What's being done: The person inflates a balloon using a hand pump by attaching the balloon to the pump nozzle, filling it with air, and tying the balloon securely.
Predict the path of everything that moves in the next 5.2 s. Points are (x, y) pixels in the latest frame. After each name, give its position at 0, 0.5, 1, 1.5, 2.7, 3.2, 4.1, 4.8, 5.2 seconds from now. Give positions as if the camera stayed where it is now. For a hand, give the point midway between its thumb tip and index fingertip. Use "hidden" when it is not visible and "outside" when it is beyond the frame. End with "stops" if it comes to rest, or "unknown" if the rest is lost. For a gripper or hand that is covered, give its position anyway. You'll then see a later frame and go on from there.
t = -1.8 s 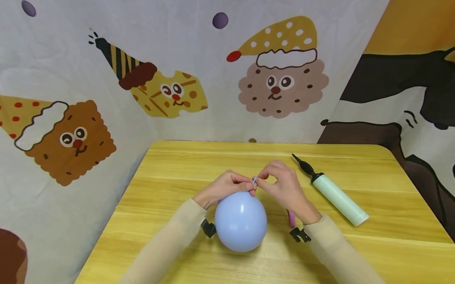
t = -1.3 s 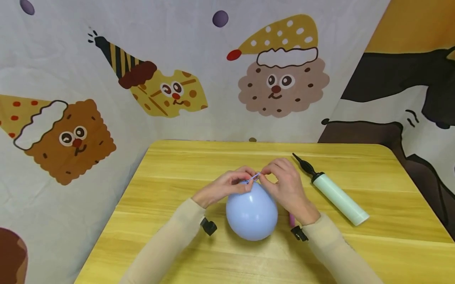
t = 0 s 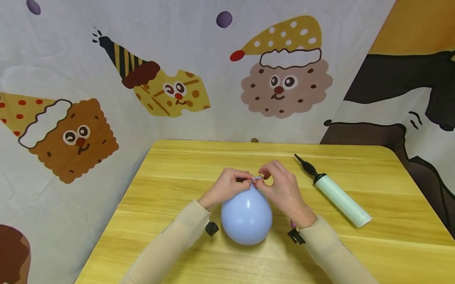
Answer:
light blue balloon: (247, 216) (249, 219) (244, 213) (244, 202) (239, 169) (247, 177) (243, 187) (245, 191) (248, 193)
left hand: (255, 182) (255, 180) (256, 181) (259, 181) (253, 181) (244, 180) (247, 183) (240, 174) (241, 173)
right hand: (260, 178) (262, 174) (259, 183) (262, 183) (262, 181) (263, 180) (257, 184) (258, 186) (258, 188)

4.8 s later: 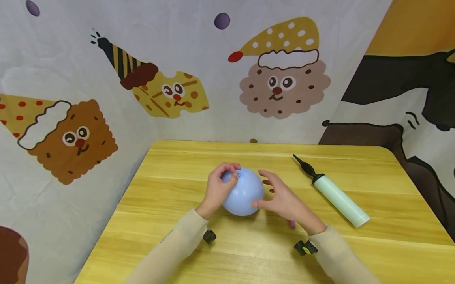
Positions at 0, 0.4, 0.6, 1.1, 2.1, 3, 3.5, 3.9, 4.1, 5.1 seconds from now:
light blue balloon: (242, 192) (248, 194) (248, 193) (249, 184) (193, 161) (198, 148) stops
pink balloon: (292, 224) (292, 224) (292, 224) (292, 224) (292, 224) (292, 224) (292, 224) (310, 216) (316, 220) (252, 196)
left hand: (239, 175) (240, 174) (239, 172) (235, 177) (186, 154) (225, 164) (279, 208) (296, 222) (294, 219) (256, 187)
right hand: (256, 187) (256, 189) (257, 188) (260, 176) (294, 177) (309, 178) (327, 182) (336, 185) (338, 186) (333, 187)

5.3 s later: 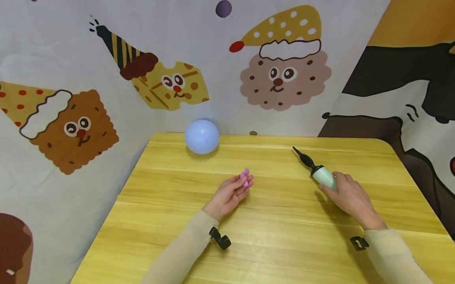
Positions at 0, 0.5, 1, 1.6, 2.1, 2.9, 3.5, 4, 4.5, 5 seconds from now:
pink balloon: (245, 178) (234, 173) (231, 168) (229, 163) (230, 163) (231, 162) (230, 160) (230, 159) (226, 158) (226, 156)
mint green hand pump: (325, 178) (322, 178) (309, 180) (291, 196) (287, 196) (280, 192) (275, 191) (271, 191) (269, 190) (267, 188)
left hand: (248, 176) (240, 173) (236, 168) (235, 162) (237, 162) (240, 163) (241, 163) (242, 162) (240, 164) (241, 158)
right hand: (329, 180) (331, 186) (315, 187) (297, 202) (292, 202) (284, 198) (279, 197) (274, 196) (272, 195) (271, 192)

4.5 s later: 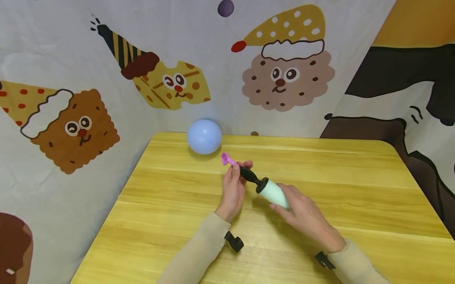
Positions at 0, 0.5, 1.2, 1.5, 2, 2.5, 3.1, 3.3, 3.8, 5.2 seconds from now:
pink balloon: (227, 159) (227, 157) (229, 154) (230, 151) (227, 150) (214, 153) (210, 144) (215, 144) (190, 135) (176, 142)
mint green hand pump: (272, 192) (269, 190) (268, 195) (270, 198) (268, 200) (260, 197) (258, 199) (256, 194) (251, 196) (254, 206)
left hand: (242, 165) (243, 159) (242, 160) (239, 152) (237, 154) (225, 154) (225, 154) (230, 156) (208, 146) (194, 151)
right hand: (274, 197) (273, 194) (268, 198) (269, 197) (264, 201) (263, 209) (263, 209) (259, 204) (258, 210) (264, 218)

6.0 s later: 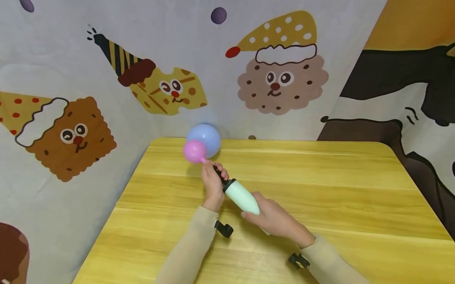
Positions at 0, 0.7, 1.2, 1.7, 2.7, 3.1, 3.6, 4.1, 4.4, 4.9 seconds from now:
pink balloon: (195, 151) (176, 143) (197, 150) (175, 144) (197, 149) (165, 144) (190, 145) (185, 144) (170, 146) (195, 152)
mint green hand pump: (240, 196) (247, 207) (243, 196) (247, 204) (242, 199) (248, 210) (242, 200) (241, 200) (248, 211) (243, 205)
left hand: (213, 163) (194, 155) (217, 163) (195, 156) (214, 163) (187, 154) (210, 159) (204, 159) (191, 158) (216, 167)
right hand: (246, 207) (256, 219) (247, 206) (258, 217) (248, 210) (259, 221) (248, 211) (249, 212) (257, 223) (248, 215)

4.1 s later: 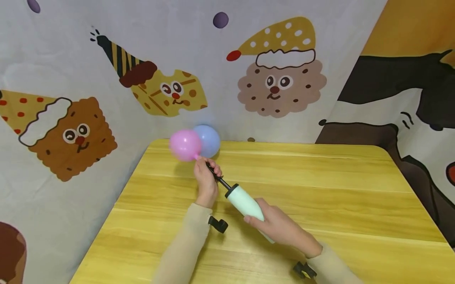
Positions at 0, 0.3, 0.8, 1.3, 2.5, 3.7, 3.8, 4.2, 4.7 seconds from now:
pink balloon: (186, 145) (171, 147) (196, 152) (180, 146) (182, 150) (192, 155) (190, 152) (165, 148) (190, 151)
mint green hand pump: (241, 200) (247, 211) (243, 205) (242, 204) (241, 205) (241, 204) (242, 203) (252, 213) (243, 207)
left hand: (205, 159) (192, 158) (216, 168) (201, 160) (202, 166) (213, 169) (209, 167) (190, 159) (212, 169)
right hand: (249, 212) (256, 223) (247, 215) (250, 217) (249, 217) (247, 213) (249, 215) (263, 225) (249, 217)

